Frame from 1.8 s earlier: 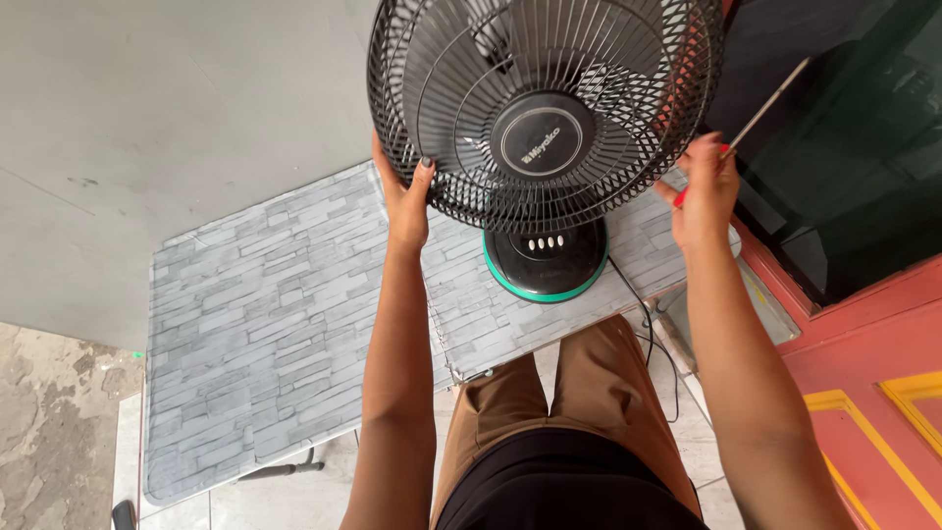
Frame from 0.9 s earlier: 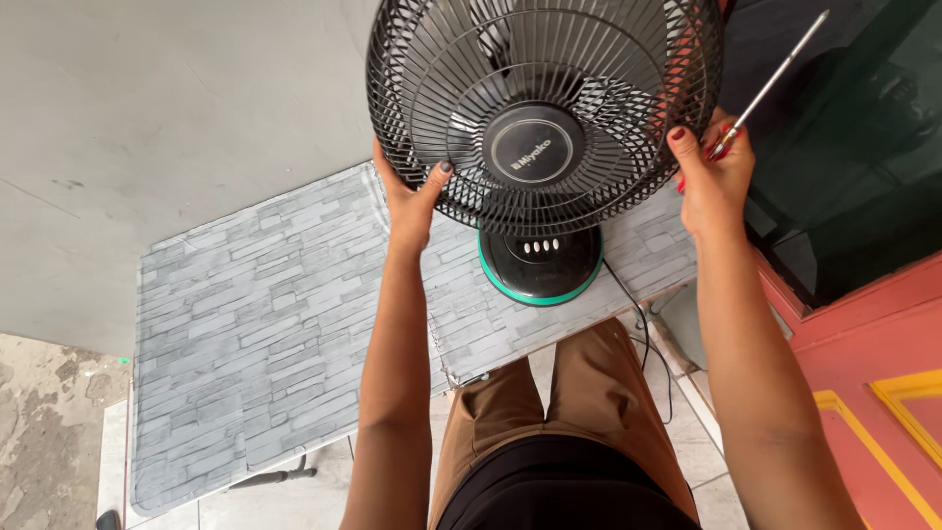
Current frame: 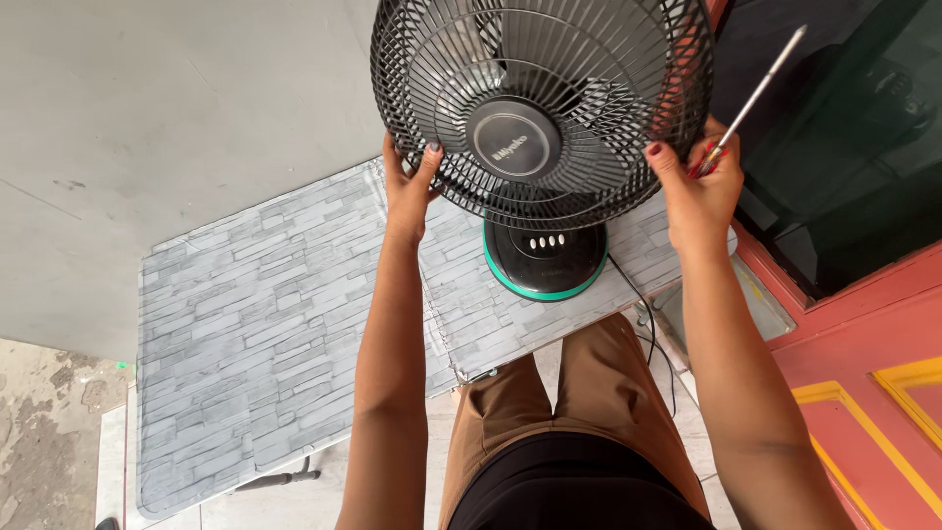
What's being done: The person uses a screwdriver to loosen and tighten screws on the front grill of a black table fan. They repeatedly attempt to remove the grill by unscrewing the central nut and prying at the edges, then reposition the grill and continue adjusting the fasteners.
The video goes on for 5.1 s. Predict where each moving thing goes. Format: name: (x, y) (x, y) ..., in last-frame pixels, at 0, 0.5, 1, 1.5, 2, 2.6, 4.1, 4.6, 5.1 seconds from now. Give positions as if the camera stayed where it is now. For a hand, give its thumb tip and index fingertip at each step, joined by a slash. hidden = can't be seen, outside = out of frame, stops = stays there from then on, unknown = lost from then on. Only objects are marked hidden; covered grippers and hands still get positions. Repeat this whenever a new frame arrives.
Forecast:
black table fan: (540, 132) (533, 131) (529, 138) (523, 135) (535, 134) (521, 148) (512, 131) (517, 153) (500, 174)
red-handled screwdriver: (736, 124) (692, 163) (694, 176) (614, 246) (677, 154) (597, 233) (668, 83) (663, 197) (650, 176)
left hand: (434, 147)/(390, 128) (422, 134)/(394, 118) (395, 126)/(400, 116) (391, 127)/(394, 108) (550, 219)/(447, 172) (567, 301)/(511, 269) (457, 200)/(363, 143) (417, 203)/(350, 128) (417, 204)/(342, 160)
right hand: (653, 145)/(694, 152) (607, 197)/(654, 206) (606, 206)/(651, 214) (568, 264)/(608, 279) (627, 188)/(642, 179) (585, 240)/(590, 208) (582, 143)/(628, 101) (569, 250)/(625, 188) (547, 228)/(616, 184)

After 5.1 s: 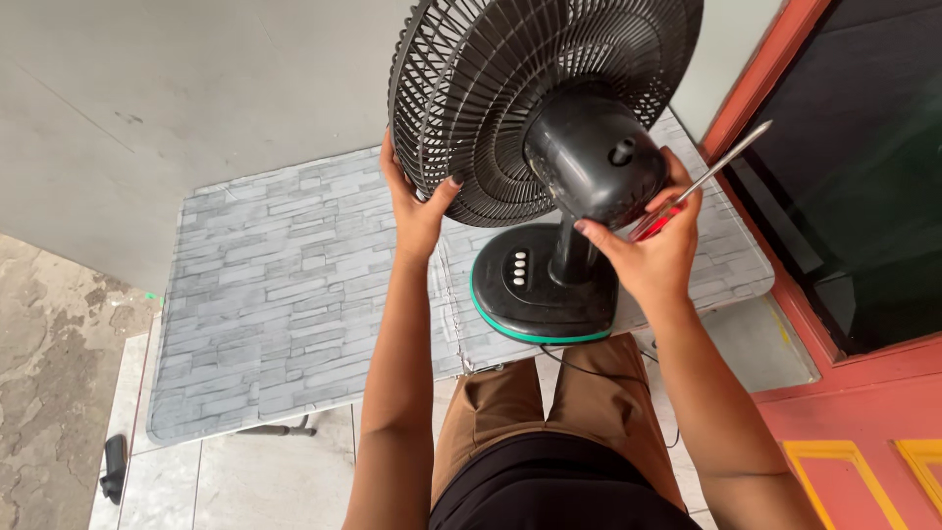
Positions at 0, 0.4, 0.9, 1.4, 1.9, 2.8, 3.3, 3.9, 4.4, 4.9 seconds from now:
red-handled screwdriver: (695, 185) (711, 166) (716, 152) (712, 133) (569, 221) (617, 132) (607, 104) (612, 96) (628, 103) (632, 140)
left hand: (458, 179)/(393, 126) (474, 189)/(391, 150) (489, 196)/(385, 139) (492, 206)/(391, 144) (484, 215)/(388, 151) (492, 218)/(391, 155) (492, 219)/(389, 154) (491, 220)/(388, 153) (493, 224)/(387, 163) (496, 220)/(389, 163)
right hand: (582, 222)/(659, 189) (599, 214)/(667, 152) (617, 207)/(675, 168) (626, 187)/(679, 137) (586, 249)/(591, 225) (635, 146)/(636, 127) (629, 117)/(631, 99) (654, 102)/(643, 77) (648, 109)/(658, 90) (653, 163)/(676, 144)

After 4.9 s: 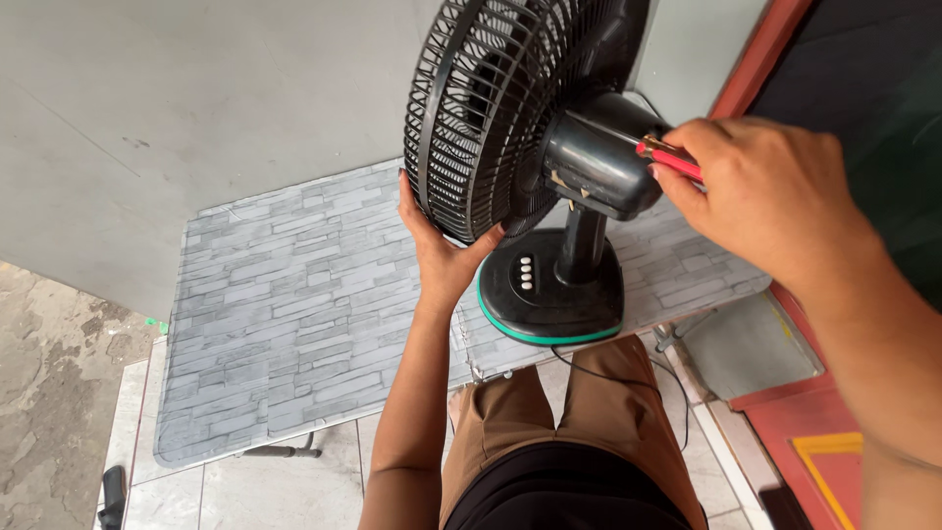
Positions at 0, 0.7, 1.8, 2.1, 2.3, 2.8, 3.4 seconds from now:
black table fan: (537, 165) (542, 162) (561, 137) stops
red-handled screwdriver: (640, 144) (688, 163) (613, 197) (611, 191) stops
left hand: (505, 228)/(398, 176) (508, 241)/(408, 176) (513, 208)/(447, 160) (515, 209)/(452, 162) stops
right hand: (662, 166)/(684, 146) (674, 199)/(667, 185) (624, 220)/(636, 216) (619, 207)/(633, 205) (620, 205)/(632, 203) (616, 211)/(635, 203) (617, 204)/(640, 200)

